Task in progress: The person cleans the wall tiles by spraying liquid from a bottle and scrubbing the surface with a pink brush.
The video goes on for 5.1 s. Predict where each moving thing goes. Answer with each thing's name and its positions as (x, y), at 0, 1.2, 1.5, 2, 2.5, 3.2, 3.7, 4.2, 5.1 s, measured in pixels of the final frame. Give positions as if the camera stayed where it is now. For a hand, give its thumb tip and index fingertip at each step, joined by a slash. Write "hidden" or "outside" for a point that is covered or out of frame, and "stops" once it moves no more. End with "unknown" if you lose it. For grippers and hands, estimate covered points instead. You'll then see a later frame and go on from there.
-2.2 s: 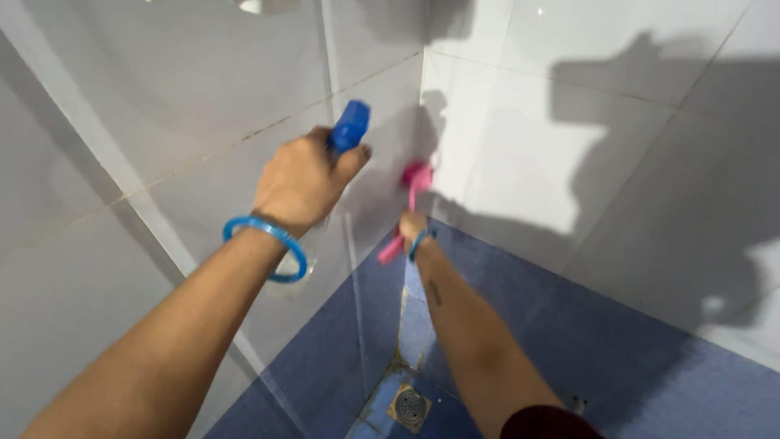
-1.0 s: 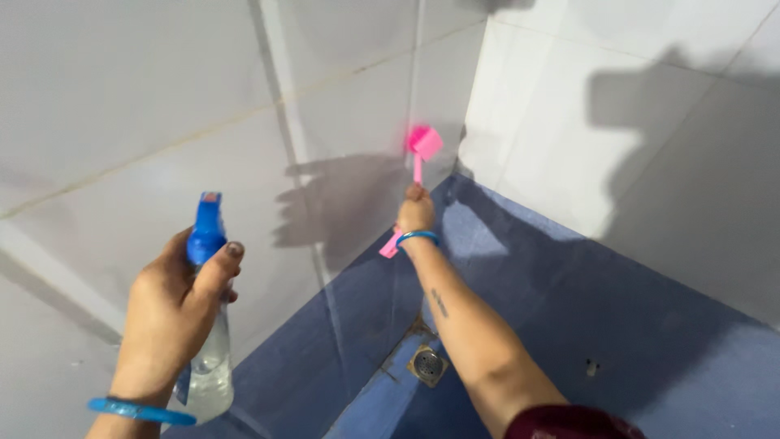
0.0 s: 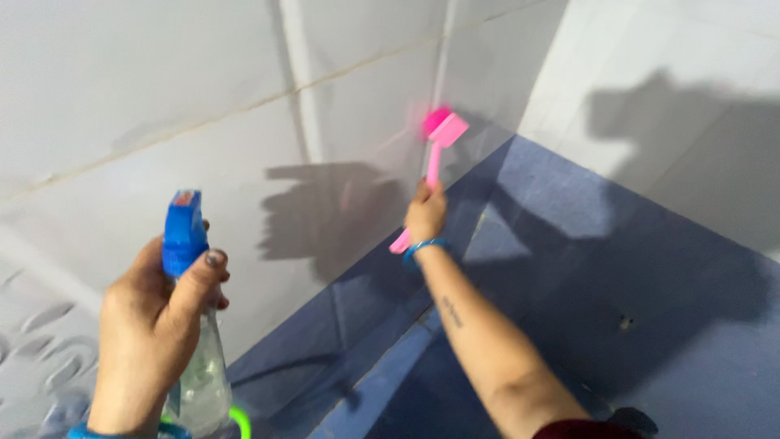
clear spray bottle with blue nozzle: (199, 317) (143, 338) (170, 334) (251, 304) (297, 276) (339, 269) (350, 261) (420, 211) (468, 150)
pink scrub brush: (434, 171) (341, 167) (315, 255) (330, 241) (367, 213) (395, 138) (412, 166) (438, 127) (471, 126)
left hand: (220, 254)/(211, 235) (159, 280)/(153, 267) (185, 279)/(179, 260) (273, 260)/(262, 240) (319, 229)/(304, 215) (363, 225)/(348, 214) (375, 217)/(362, 207) (445, 155)/(427, 169) (529, 101)/(481, 107)
right hand: (416, 181)/(417, 183) (334, 212)/(341, 204) (329, 271)/(334, 259) (343, 264)/(348, 256) (366, 233)/(371, 237) (402, 172)/(407, 172) (409, 197)/(413, 199) (438, 159)/(438, 160) (460, 134)/(459, 143)

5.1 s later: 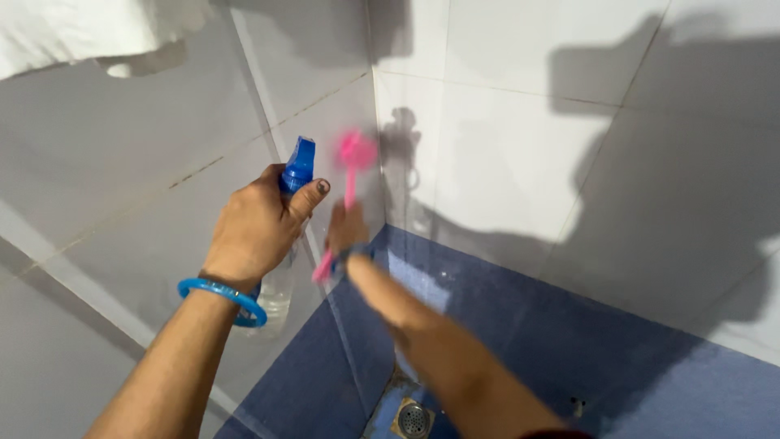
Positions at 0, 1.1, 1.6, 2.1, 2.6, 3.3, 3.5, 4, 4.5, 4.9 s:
clear spray bottle with blue nozzle: (283, 238) (302, 288) (382, 199) (385, 246) (402, 269) (472, 211) (443, 231) (408, 275) (413, 276) (407, 290)
pink scrub brush: (350, 195) (438, 196) (453, 191) (476, 218) (508, 259) (555, 191) (616, 99) (540, 103) (540, 106) (513, 249)
left hand: (324, 184)/(296, 192) (339, 228)/(322, 238) (420, 138)/(403, 164) (416, 188)/(407, 196) (442, 216)/(427, 230) (517, 160)/(500, 180) (483, 179)/(470, 197) (439, 227)/(430, 240) (445, 231)/(439, 242) (438, 243)/(432, 254)
right hand: (339, 205)/(343, 212) (426, 194)/(423, 187) (444, 193)/(431, 175) (469, 217)/(462, 201) (495, 254)/(488, 247) (552, 200)/(533, 178) (611, 144)/(606, 118) (538, 137)/(539, 127) (546, 123)/(551, 127) (507, 246)/(490, 232)

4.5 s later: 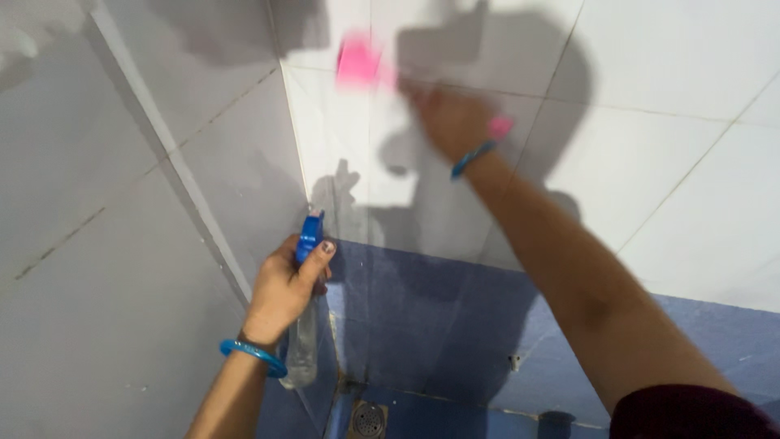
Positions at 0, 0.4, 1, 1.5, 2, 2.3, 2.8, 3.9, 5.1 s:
clear spray bottle with blue nozzle: (303, 301) (300, 318) (346, 325) (362, 317) (382, 290) (408, 262) (435, 232) (463, 248) (359, 275)
pink scrub brush: (412, 88) (412, 237) (477, 244) (554, 157) (661, 48) (524, 205) (516, 241) (526, 215) (585, 121)
left hand: (331, 243)/(328, 254) (326, 258)/(323, 269) (375, 271)/(372, 280) (388, 264)/(385, 272) (411, 236)/(400, 252) (437, 210)/(425, 227) (473, 186)/(457, 207) (496, 199)/(486, 207) (356, 233)/(362, 245)
right hand: (420, 105)/(426, 109) (406, 235)/(387, 224) (486, 239)/(462, 229) (572, 178)/(565, 159) (640, 104)/(643, 98) (542, 203)/(515, 192) (526, 245)/(502, 233) (553, 226)/(539, 210) (585, 162)/(592, 134)

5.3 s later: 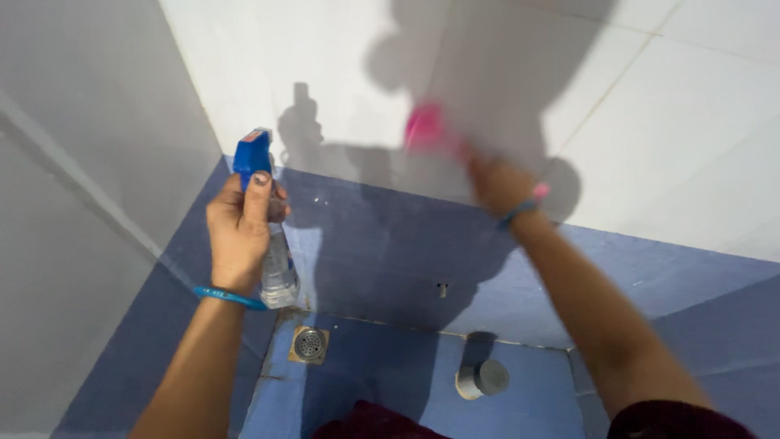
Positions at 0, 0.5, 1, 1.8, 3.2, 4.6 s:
clear spray bottle with blue nozzle: (268, 222) (249, 237) (248, 257) (215, 261) (314, 230) (309, 257)
pink scrub brush: (466, 150) (457, 154) (427, 94) (372, 127) (491, 236) (449, 230)
left hand: (261, 175)/(274, 190) (244, 192)/(257, 203) (260, 216)/(258, 205) (226, 222)/(226, 214) (332, 189)/(322, 192) (330, 213)/(326, 214)
right hand: (478, 168)/(471, 145) (472, 172)/(470, 148) (432, 128)/(439, 96) (398, 148)/(397, 128) (486, 248)/(497, 232) (456, 234)/(446, 209)

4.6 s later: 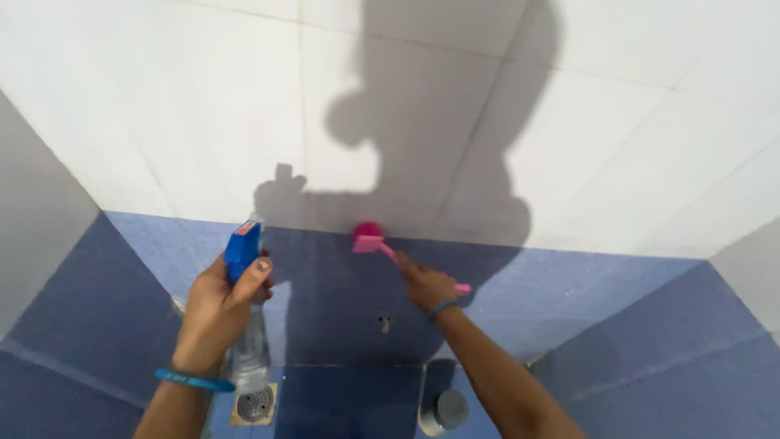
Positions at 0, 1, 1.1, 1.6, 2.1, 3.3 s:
clear spray bottle with blue nozzle: (249, 307) (226, 286) (210, 296) (195, 315) (194, 342) (484, 172)
pink scrub brush: (400, 259) (348, 179) (325, 219) (291, 195) (475, 86) (630, 193)
left hand: (267, 259)/(265, 259) (246, 238)/(244, 246) (234, 243)/(232, 250) (212, 268)/(214, 264) (205, 298)/(201, 287) (540, 138)/(516, 146)
right hand: (407, 263)/(395, 239) (370, 192)/(347, 171) (341, 218)/(310, 203) (296, 196)/(272, 180) (447, 130)/(459, 99) (602, 196)/(637, 179)

